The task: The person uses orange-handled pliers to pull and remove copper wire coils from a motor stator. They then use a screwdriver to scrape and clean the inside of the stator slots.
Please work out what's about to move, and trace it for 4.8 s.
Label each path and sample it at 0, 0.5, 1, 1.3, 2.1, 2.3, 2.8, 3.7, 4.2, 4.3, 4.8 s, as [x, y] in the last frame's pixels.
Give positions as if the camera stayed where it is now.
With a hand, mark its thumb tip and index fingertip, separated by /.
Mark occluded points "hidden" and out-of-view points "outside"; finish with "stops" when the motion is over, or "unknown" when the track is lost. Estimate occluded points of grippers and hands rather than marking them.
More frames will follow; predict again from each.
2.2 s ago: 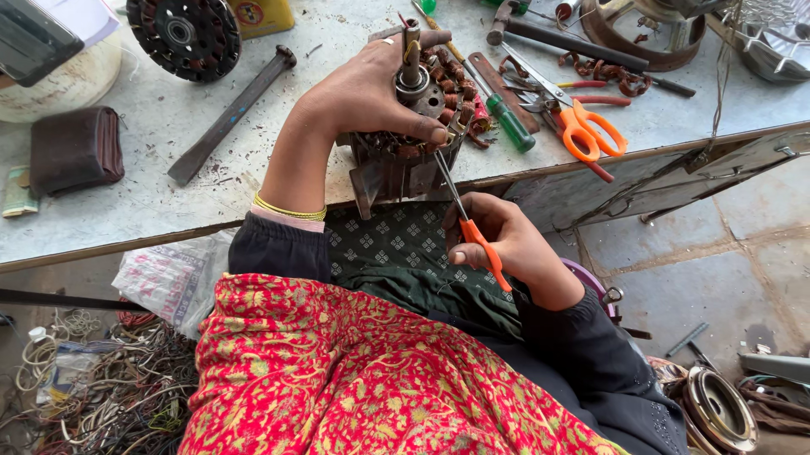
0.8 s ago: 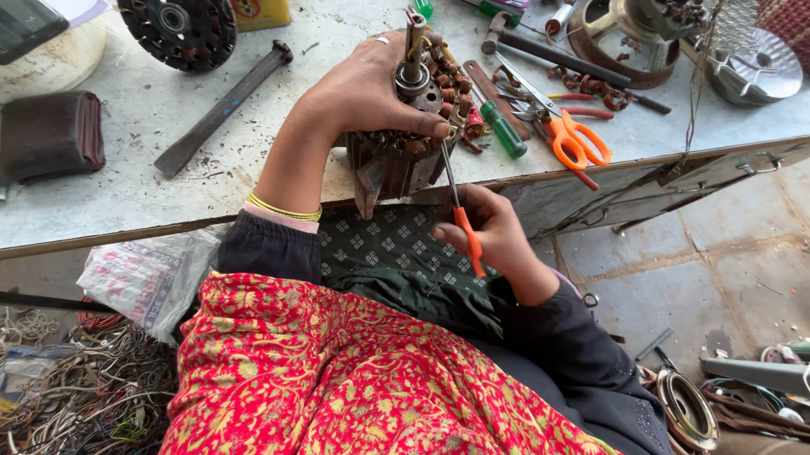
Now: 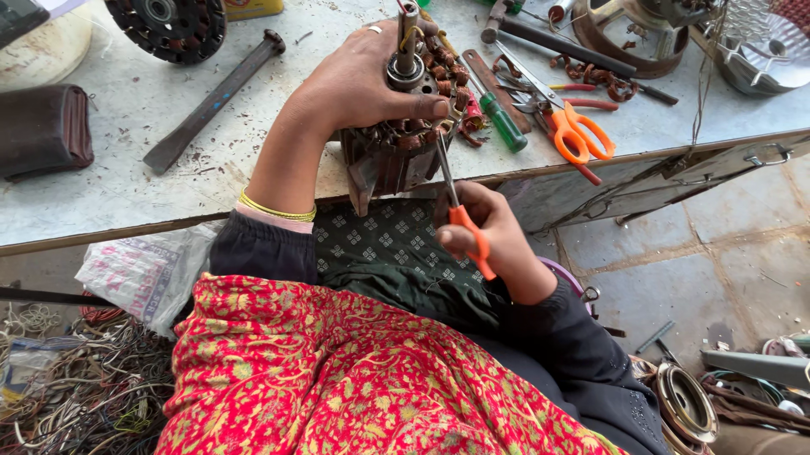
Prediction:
orange-handled scissors: [457, 210] [441, 205] [457, 212] [469, 208] [455, 197] [459, 181] [459, 209] [453, 202] [469, 214] [470, 212] [463, 210]
left hand: [446, 120]/[428, 29] [444, 123]/[423, 27] [445, 115]/[403, 37] [438, 133]/[422, 45] [440, 140]/[434, 32] [440, 141]/[434, 34] [436, 138]/[430, 31] [440, 133]/[430, 33] [442, 132]/[428, 30] stops
right hand: [441, 238]/[444, 216] [419, 211]/[433, 196] [435, 239]/[440, 217] [453, 235]/[455, 220] [434, 216]/[448, 193] [451, 187]/[464, 173] [440, 239]/[443, 210] [429, 227]/[448, 198] [446, 242]/[452, 216] [449, 243]/[454, 218] [444, 239]/[449, 214]

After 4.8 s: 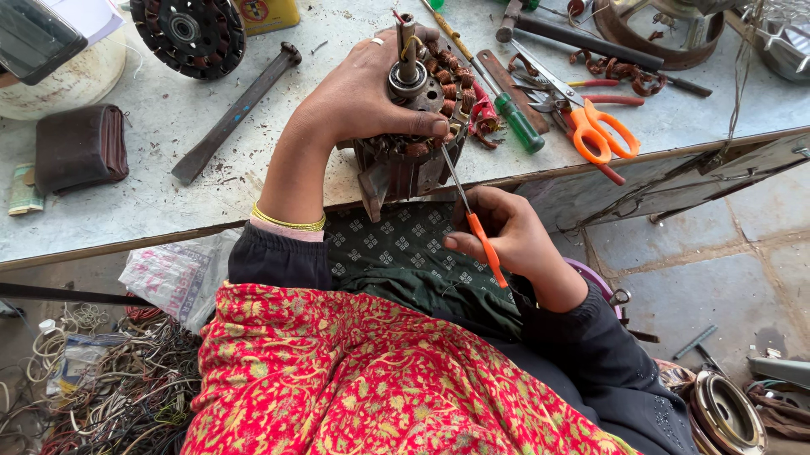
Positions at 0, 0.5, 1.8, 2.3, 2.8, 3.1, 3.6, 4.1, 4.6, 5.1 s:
orange-handled scissors: [471, 215] [460, 192] [453, 209] [463, 225] [458, 212] [464, 182] [485, 208] [486, 187] [488, 178] [485, 189]
left hand: [445, 142]/[428, 32] [447, 127]/[432, 39] [445, 134]/[419, 50] [440, 138]/[412, 54] [443, 145]/[422, 41] [443, 147]/[428, 38] [440, 145]/[435, 30] [444, 147]/[438, 33] [442, 143]/[432, 31] [440, 150]/[418, 47]
right hand: [450, 244]/[456, 219] [446, 193]/[458, 184] [429, 219]/[443, 206] [441, 249]/[449, 232] [433, 233]/[444, 214] [451, 182]/[468, 174] [486, 237]/[471, 226] [484, 207]/[470, 207] [488, 205]/[479, 207] [465, 217]/[476, 217]

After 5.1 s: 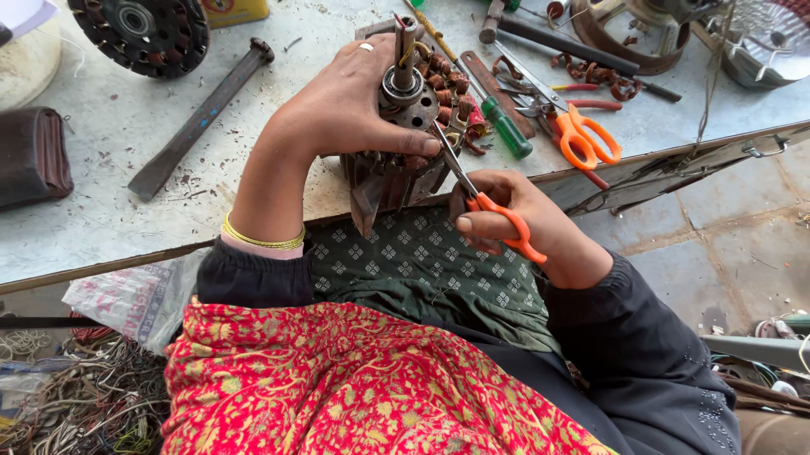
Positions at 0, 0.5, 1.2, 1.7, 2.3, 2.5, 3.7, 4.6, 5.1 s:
orange-handled scissors: [477, 197] [492, 206] [493, 207] [494, 207] [485, 207] [496, 202] [486, 209] [512, 270] [496, 292]
left hand: [428, 157]/[401, 47] [455, 214]/[496, 168] [466, 203]/[487, 181] [469, 201]/[487, 180] [469, 205]/[496, 180] [478, 243]/[524, 202] [487, 252]/[545, 222] [517, 300]/[508, 234] [510, 307]/[507, 272]
right hand: [459, 227]/[468, 225] [471, 217]/[453, 179] [480, 229]/[455, 169] [496, 229]/[450, 185] [488, 222]/[455, 177] [486, 202]/[464, 163] [470, 219]/[442, 167] [485, 299]/[525, 246] [504, 304]/[523, 285]

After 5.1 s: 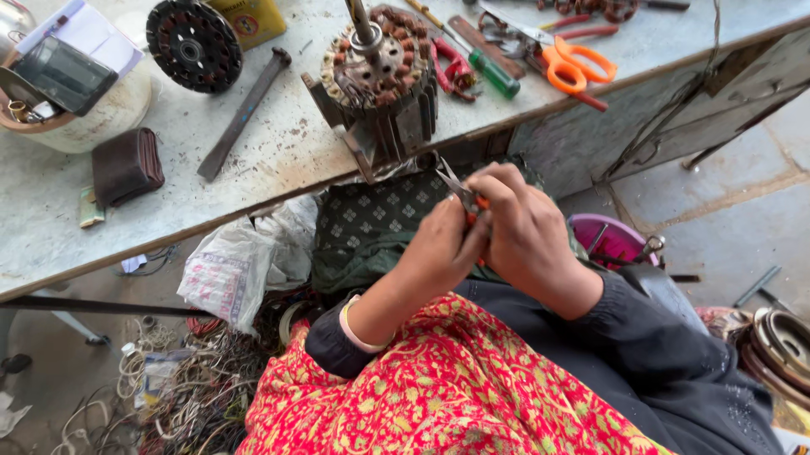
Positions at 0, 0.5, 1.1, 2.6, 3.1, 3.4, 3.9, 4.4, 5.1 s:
orange-handled scissors: [470, 201] [402, 185] [448, 198] [449, 131] [455, 145] [445, 121] [440, 109] [439, 107] [450, 122]
left hand: [490, 217]/[483, 186] [424, 183]/[428, 139] [449, 200]/[403, 131] [406, 109]/[369, 5] [405, 98]/[372, 15] [410, 96]/[379, 17] [410, 96]/outside [409, 97]/outside [410, 85]/outside
right hand: [481, 212]/[478, 179] [452, 242]/[470, 196] [455, 228]/[443, 185] [471, 142]/[432, 152] [476, 160]/[442, 161] [476, 117]/[431, 152] [472, 107]/[426, 154] [477, 101]/[424, 160] [473, 120]/[434, 175]

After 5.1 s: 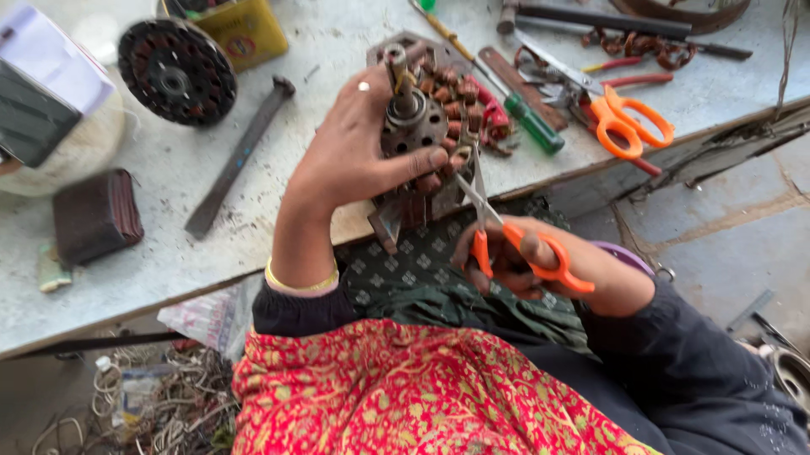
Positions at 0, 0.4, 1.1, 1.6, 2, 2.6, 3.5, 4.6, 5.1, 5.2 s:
orange-handled scissors: [491, 217] [481, 209] [480, 208] [478, 207] [475, 197] [478, 201] [481, 205] [470, 214] [462, 207] [460, 206]
left hand: [439, 160]/[407, 48] [443, 166]/[407, 48] [442, 166]/[404, 52] [440, 167]/[403, 44] [439, 161]/[395, 41] [436, 165]/[394, 50] [435, 168]/[402, 57] [436, 182]/[397, 27] stops
right hand: [531, 240]/[463, 263] [504, 225]/[455, 242] [468, 238]/[476, 245] [465, 234]/[477, 244] [477, 206]/[469, 239] [471, 223]/[473, 243] [482, 250]/[496, 250] [506, 233]/[457, 250] [451, 236]/[457, 241] [448, 238]/[457, 240]

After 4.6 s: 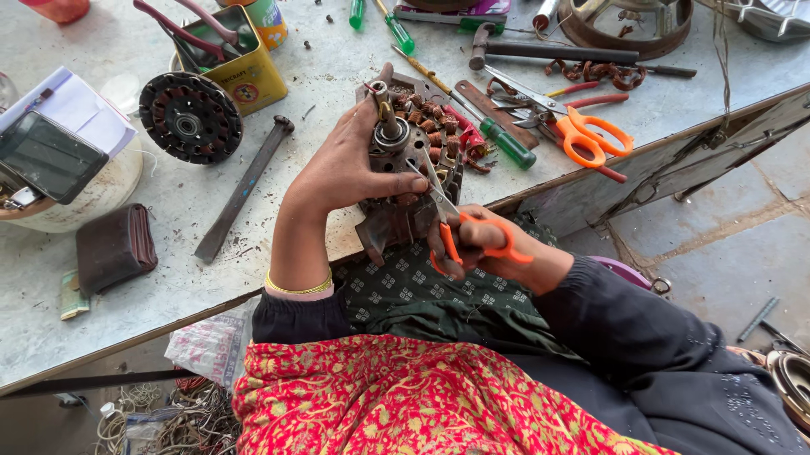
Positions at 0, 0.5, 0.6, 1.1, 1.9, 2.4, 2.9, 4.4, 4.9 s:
orange-handled scissors: [452, 216] [448, 215] [446, 215] [481, 253] [488, 264] [490, 243] [495, 219] [472, 228] [471, 229]
motor stator with copper coils and shaft: [396, 148] [397, 147] [397, 147] [392, 143] [379, 144] [378, 144] [371, 142] [373, 143] [380, 143]
left hand: [422, 193]/[384, 67] [425, 191]/[380, 63] [424, 189]/[382, 64] [429, 182]/[377, 68] [389, 193]/[305, 89] [431, 249]/[327, 168] [394, 246]/[306, 160] [414, 119]/[355, 79] [412, 123]/[371, 104]
right hand: [482, 228]/[444, 251] [438, 240]/[446, 247] [436, 242]/[445, 246] [486, 301]/[458, 278] [485, 306]/[469, 286] [472, 271]/[465, 252] [464, 246]/[466, 200] [468, 270]/[462, 246] [469, 271]/[460, 248]

